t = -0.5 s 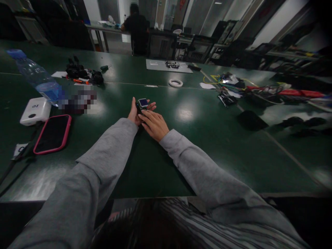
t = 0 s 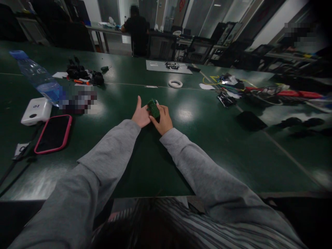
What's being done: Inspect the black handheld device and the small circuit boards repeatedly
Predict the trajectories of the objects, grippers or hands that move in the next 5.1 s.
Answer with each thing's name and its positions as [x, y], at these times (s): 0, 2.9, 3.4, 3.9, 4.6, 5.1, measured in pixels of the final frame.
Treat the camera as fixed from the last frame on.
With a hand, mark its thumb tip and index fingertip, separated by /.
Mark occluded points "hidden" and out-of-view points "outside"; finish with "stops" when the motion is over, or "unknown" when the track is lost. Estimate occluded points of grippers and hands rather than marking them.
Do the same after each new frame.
black handheld device casing: [251, 121] [251, 121] [251, 121] [185, 115] [153, 112] [153, 111]
left hand: [139, 96]/[159, 100] [147, 99]/[159, 105] [147, 99]/[159, 106] [148, 99]/[159, 106] [156, 111]/[150, 104] [156, 113]/[150, 102]

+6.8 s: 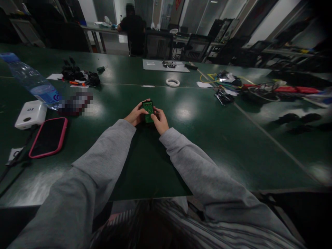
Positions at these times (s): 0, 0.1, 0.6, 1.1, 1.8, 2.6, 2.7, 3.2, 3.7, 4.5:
left hand: [148, 113]/[150, 98] [148, 113]/[150, 99] [148, 113]/[150, 98] [146, 108]/[151, 101] [147, 110]/[150, 104] [147, 100]/[156, 105] [142, 98]/[154, 104] [135, 97]/[151, 106] [143, 99]/[157, 107] [130, 99]/[150, 102]
right hand: [150, 114]/[153, 109] [150, 114]/[153, 109] [150, 114]/[153, 108] [151, 114]/[152, 109] [150, 114]/[152, 109] [146, 117]/[152, 105] [143, 118]/[149, 106] [144, 119]/[152, 103] [145, 118]/[150, 110] [143, 120]/[150, 105]

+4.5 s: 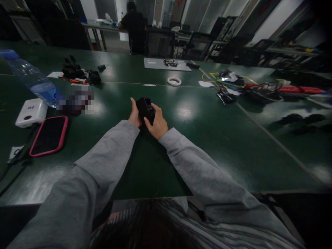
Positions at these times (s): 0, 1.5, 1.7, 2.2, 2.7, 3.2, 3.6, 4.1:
black handheld device casing: [145, 110] [160, 110] [159, 110] [159, 110] [159, 110] [158, 110] [165, 107] [158, 109]
right hand: [144, 119]/[151, 105] [159, 117]/[163, 107] [159, 117]/[162, 107] [158, 117]/[162, 107] [159, 118]/[162, 107] [158, 118]/[162, 107] [169, 107]/[172, 107] [163, 107]/[163, 104]

